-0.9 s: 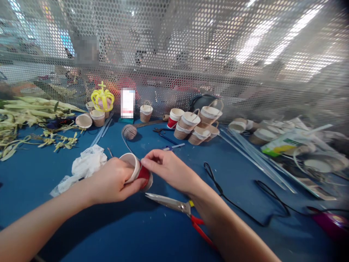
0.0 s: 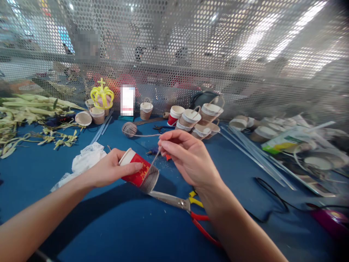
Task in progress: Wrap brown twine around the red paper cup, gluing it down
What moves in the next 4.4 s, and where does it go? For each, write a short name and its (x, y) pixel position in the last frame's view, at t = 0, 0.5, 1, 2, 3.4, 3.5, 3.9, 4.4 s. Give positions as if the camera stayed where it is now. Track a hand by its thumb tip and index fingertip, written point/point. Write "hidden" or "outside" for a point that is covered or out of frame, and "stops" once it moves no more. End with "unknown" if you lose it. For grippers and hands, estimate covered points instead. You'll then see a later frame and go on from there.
red paper cup: (139, 171) (139, 172) (139, 172) (137, 172) (139, 167) (140, 166) (145, 168) (133, 152)
brown twine strand: (159, 148) (161, 148) (159, 149) (148, 152) (144, 150) (145, 148) (148, 147) (160, 145)
left hand: (142, 165)/(134, 175) (142, 165)/(136, 174) (138, 171)/(129, 180) (136, 175)/(116, 187) (138, 173)/(127, 187) (139, 174)/(132, 186) (146, 180)/(145, 188) (134, 168)/(140, 168)
right hand: (162, 143)/(163, 139) (166, 138)/(166, 134) (160, 141)/(161, 137) (148, 153)/(147, 150) (146, 151)/(146, 151) (147, 150)/(147, 149) (149, 149)/(149, 145) (159, 141)/(158, 151)

